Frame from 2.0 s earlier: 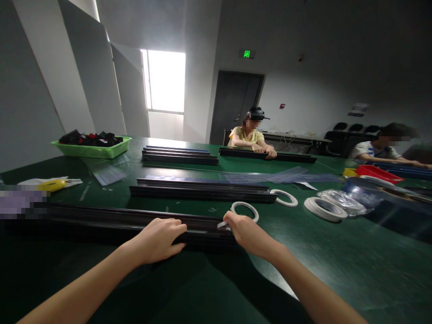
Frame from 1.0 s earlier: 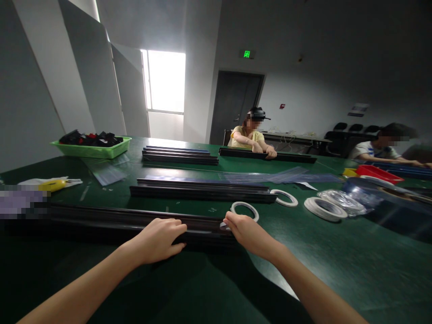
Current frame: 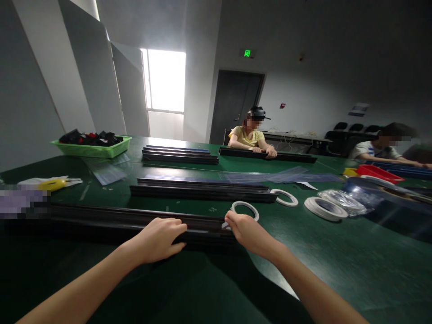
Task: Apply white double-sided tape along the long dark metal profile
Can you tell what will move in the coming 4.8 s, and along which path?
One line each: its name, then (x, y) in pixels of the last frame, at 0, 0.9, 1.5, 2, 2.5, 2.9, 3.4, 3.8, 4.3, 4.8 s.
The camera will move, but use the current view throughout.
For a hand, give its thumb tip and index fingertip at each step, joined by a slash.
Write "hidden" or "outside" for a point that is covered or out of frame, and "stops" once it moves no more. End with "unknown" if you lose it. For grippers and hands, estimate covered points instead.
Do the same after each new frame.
white tape backing strip: (225, 225) (227, 225) (231, 222) (232, 219) (235, 213) (241, 220) (239, 225) (246, 243) (282, 282) (282, 282)
right hand: (228, 218)/(228, 227) (227, 217)/(230, 225) (225, 218)/(229, 223) (228, 216)/(230, 220) (239, 214)/(235, 216) (238, 215)/(237, 222) (233, 210)/(240, 229) (231, 210)/(240, 232) (226, 213)/(228, 219) (215, 243)/(212, 215)

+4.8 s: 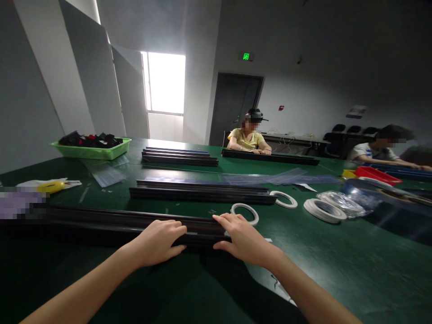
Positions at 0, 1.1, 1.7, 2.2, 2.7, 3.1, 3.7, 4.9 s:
long dark metal profile: (126, 227) (143, 226) (160, 230) (195, 254) (201, 246) (205, 239) (213, 239) (221, 236)
left hand: (184, 244)/(183, 239) (186, 244)/(184, 236) (187, 244)/(181, 238) (200, 285)/(195, 265) (202, 269)/(194, 255) (195, 245)/(197, 229) (193, 244)/(202, 223) (193, 235)/(199, 221)
right hand: (215, 246)/(212, 217) (236, 249)/(230, 221) (223, 236)/(224, 222) (216, 256)/(220, 250) (212, 240)/(216, 247) (214, 228)/(215, 233) (224, 224)/(205, 218) (228, 238)/(224, 238)

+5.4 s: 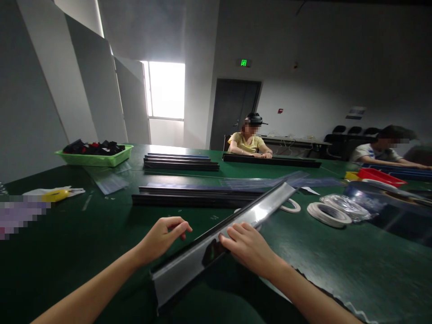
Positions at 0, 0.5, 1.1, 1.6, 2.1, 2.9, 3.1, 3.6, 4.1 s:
long dark metal profile: (226, 239) (261, 240) (276, 245) (285, 246) (285, 248) (287, 249) stops
left hand: (188, 222)/(190, 231) (178, 209)/(179, 221) (181, 220)/(181, 221) (181, 230)/(186, 220) (181, 233)/(182, 225) (183, 231)/(183, 233) stops
right hand: (227, 243)/(221, 239) (236, 246)/(219, 234) (237, 252)/(227, 244) (229, 253)/(233, 241) (219, 250)/(229, 242) stops

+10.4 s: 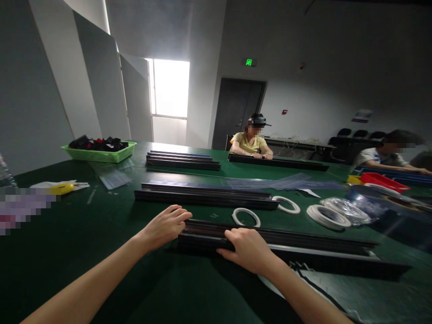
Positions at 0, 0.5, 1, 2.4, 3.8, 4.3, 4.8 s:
long dark metal profile: (288, 249) (287, 250) (286, 249) (277, 247) (273, 247) stops
white tape backing strip: hidden (187, 222) (191, 225) (208, 231) (208, 231) (207, 233) (210, 231)
left hand: (183, 226)/(185, 227) (184, 226)/(185, 226) (184, 224)/(189, 223) (180, 247)/(177, 245) (191, 244)/(186, 242) stops
right hand: (219, 248)/(228, 243) (217, 246)/(227, 243) (193, 229)/(190, 227) (215, 231)/(216, 238) (218, 228)/(214, 234) (221, 231)/(213, 237) (217, 230)/(217, 237)

